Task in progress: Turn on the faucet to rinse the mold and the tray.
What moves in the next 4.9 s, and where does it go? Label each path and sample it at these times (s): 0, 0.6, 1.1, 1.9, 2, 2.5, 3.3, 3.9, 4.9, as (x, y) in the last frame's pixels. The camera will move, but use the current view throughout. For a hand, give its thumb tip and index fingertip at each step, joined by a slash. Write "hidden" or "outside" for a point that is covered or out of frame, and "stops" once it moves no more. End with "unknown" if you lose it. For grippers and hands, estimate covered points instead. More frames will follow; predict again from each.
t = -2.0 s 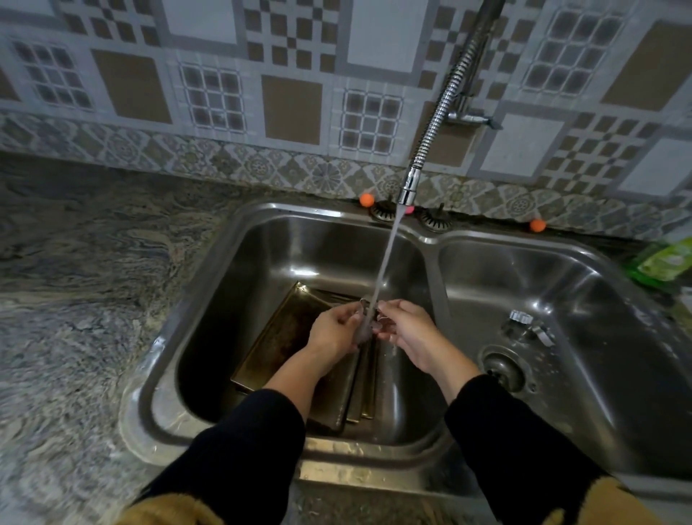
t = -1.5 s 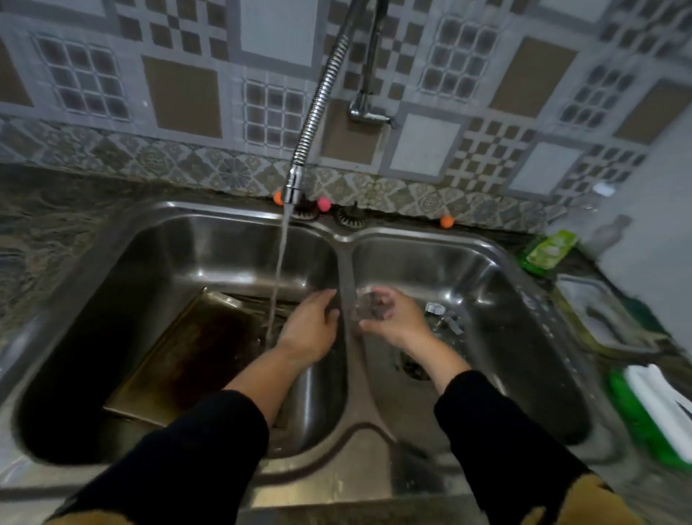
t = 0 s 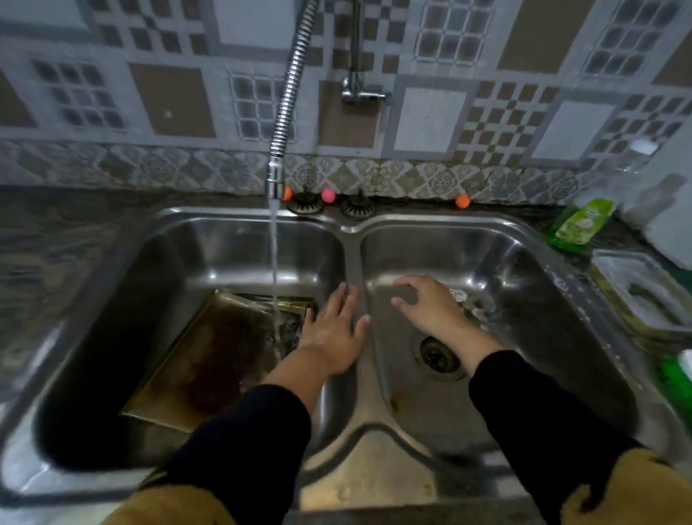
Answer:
small metal cookie mold: hidden (278, 330) (275, 329) (272, 318) (276, 322) (429, 303) (473, 290) (476, 299) (476, 299)
left hand: (368, 315)/(352, 284) (232, 390)/(235, 345) (270, 316)/(284, 328) (258, 330)/(262, 303) (255, 324)/(268, 303) (385, 314)/(360, 281) (385, 312)/(362, 271) (375, 315)/(362, 281) (211, 348)/(195, 314)
right hand: (391, 297)/(392, 281) (269, 356)/(264, 343) (268, 328)/(279, 312) (277, 335)/(277, 301) (286, 334)/(279, 298) (432, 315)/(434, 290) (469, 293)/(480, 288) (386, 308)/(381, 294) (256, 360)/(277, 350)

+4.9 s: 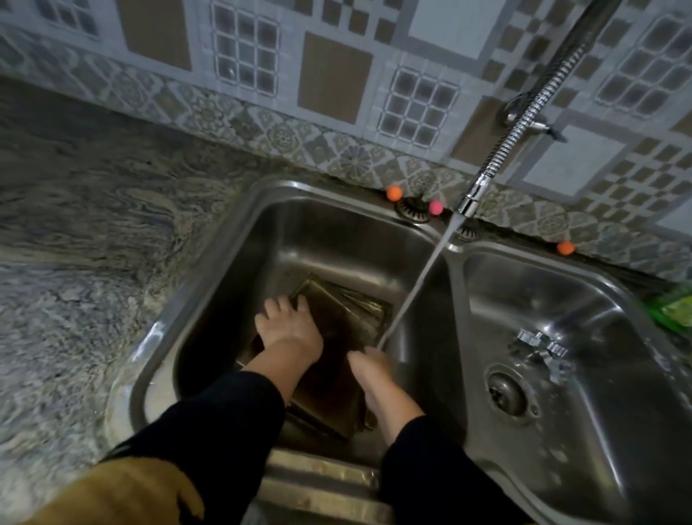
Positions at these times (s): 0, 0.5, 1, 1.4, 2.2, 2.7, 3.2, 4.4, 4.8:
stained metal baking tray: (321, 355) (346, 353) (402, 336) (374, 316) (381, 332) (425, 303) (495, 256) (493, 385) (485, 385)
left hand: (311, 332)/(297, 293) (367, 342)/(360, 317) (398, 290)/(392, 261) (334, 277)/(326, 236) (435, 290)/(453, 257) (391, 298)/(377, 266) (429, 311)/(480, 274) (503, 376)/(478, 325) (502, 372)/(478, 323)
right hand: (348, 355)/(362, 348) (406, 312)/(398, 315) (459, 295)/(469, 276) (408, 291)/(445, 268) (472, 257)/(506, 233) (519, 249)/(537, 223) (567, 194)/(634, 171) (507, 404)/(529, 375) (501, 407)/(516, 378)

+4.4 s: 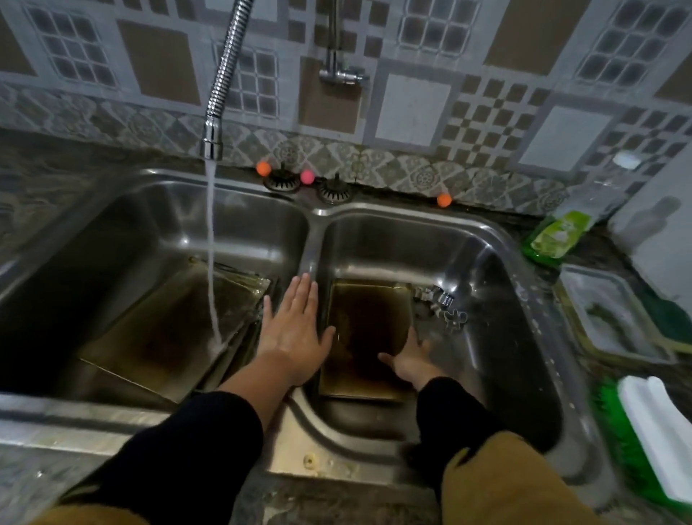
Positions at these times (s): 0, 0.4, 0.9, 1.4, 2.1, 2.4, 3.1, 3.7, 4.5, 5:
stained metal baking tray: (368, 340) (364, 341) (345, 336) stops
stained metal baking tray: (178, 330) (178, 330) (178, 330) (203, 330) (208, 322) (222, 314) (210, 286) (185, 266) (190, 276) (250, 243)
left hand: (333, 321)/(314, 277) (332, 318)/(313, 275) (312, 306)/(308, 276) (175, 315)/(176, 287) (195, 308)/(198, 287) (235, 267)/(246, 240) (171, 245)/(150, 204) (154, 238)/(124, 174) (230, 226)/(241, 192) (211, 265)/(220, 235)
right hand: (380, 356)/(412, 328) (378, 360)/(401, 333) (334, 294)/(349, 268) (203, 333)/(222, 312) (236, 272)/(253, 265) (232, 246)/(255, 232) (220, 242)/(253, 220) (167, 212)/(210, 186) (233, 187)/(271, 165) (287, 163)/(336, 146)

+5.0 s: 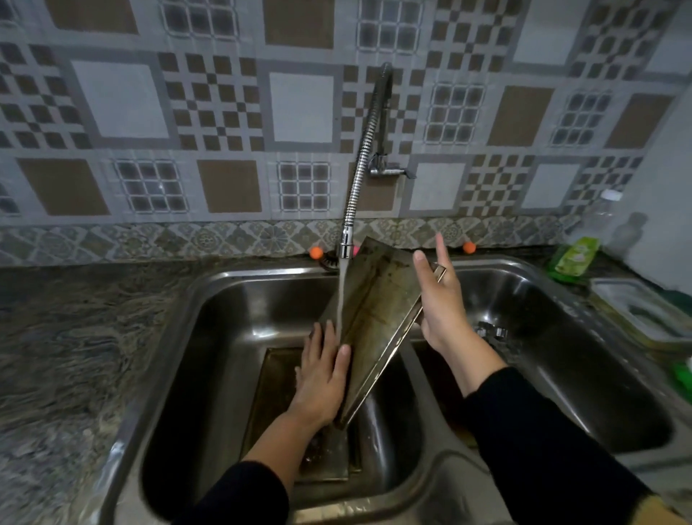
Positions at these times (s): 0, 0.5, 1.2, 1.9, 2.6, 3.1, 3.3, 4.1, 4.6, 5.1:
stained metal baking tray: (378, 319) (415, 266) (484, 344) (455, 391) (461, 386) stops
stained metal baking tray: (292, 406) (292, 406) (292, 406) (292, 406) (292, 406) (303, 413) (303, 413) (344, 389) (338, 354) (326, 351)
left hand: (348, 347)/(332, 319) (402, 325)/(424, 285) (451, 353)/(425, 326) (438, 372)/(409, 335) (328, 395)/(312, 364) (285, 412)/(268, 382) (287, 413)/(264, 382) (346, 334)/(340, 311) (319, 351)/(304, 314) (272, 318)/(261, 295)
right hand: (413, 249)/(439, 228) (454, 204)/(457, 199) (503, 340)/(509, 319) (468, 396)/(475, 361) (347, 371)/(341, 349) (321, 418)/(335, 377) (333, 397)/(338, 370) (366, 328)/(366, 301) (374, 309)/(379, 282) (358, 314)/(362, 287)

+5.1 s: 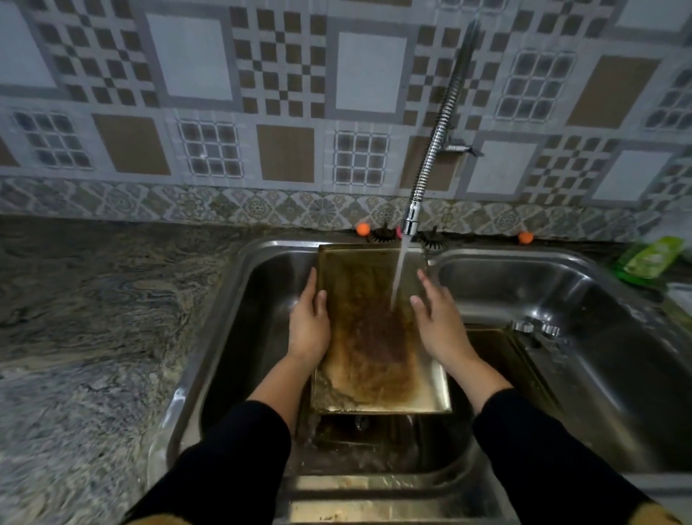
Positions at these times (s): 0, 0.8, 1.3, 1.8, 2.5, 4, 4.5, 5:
stained metal baking tray: (375, 328) (395, 320) (443, 291) (488, 243) (567, 290) (512, 377) stops
stained metal baking tray: (357, 430) (357, 430) (357, 430) (357, 430) (357, 430) (357, 430) (357, 379) (353, 376)
left hand: (324, 290)/(314, 266) (436, 289)/(438, 255) (381, 286)/(365, 265) (455, 314)/(461, 260) (541, 304)/(525, 268) (476, 353)/(457, 328) (337, 379)/(325, 355) (344, 381)/(323, 359)
right hand: (411, 294)/(417, 267) (458, 241)/(447, 229) (518, 216)/(534, 183) (575, 197)/(597, 175) (579, 307)/(590, 289) (491, 348)/(491, 315) (380, 378)/(383, 357) (373, 369)/(382, 355)

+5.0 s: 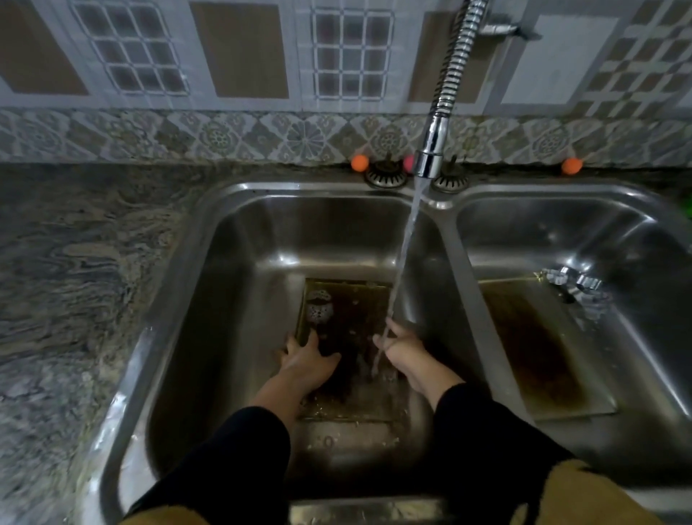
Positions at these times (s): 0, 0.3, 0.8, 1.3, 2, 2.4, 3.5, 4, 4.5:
stained metal baking tray: (348, 349) (353, 346) (384, 341) (388, 305) (354, 285) (371, 294) (648, 136) outside (560, 324)
left hand: (339, 351)/(315, 324) (352, 342)/(328, 324) (395, 295)/(385, 268) (373, 310)/(359, 266) (323, 270)/(319, 235) (423, 306)/(423, 255) (610, 260)/(636, 149) (658, 206)/(666, 112) (515, 337)/(476, 293)
right hand: (373, 337)/(384, 318) (381, 306)/(388, 288) (431, 277)/(425, 259) (436, 256)/(445, 232) (345, 249)/(380, 212) (448, 209)/(477, 158) outside outside (600, 324)/(601, 303)

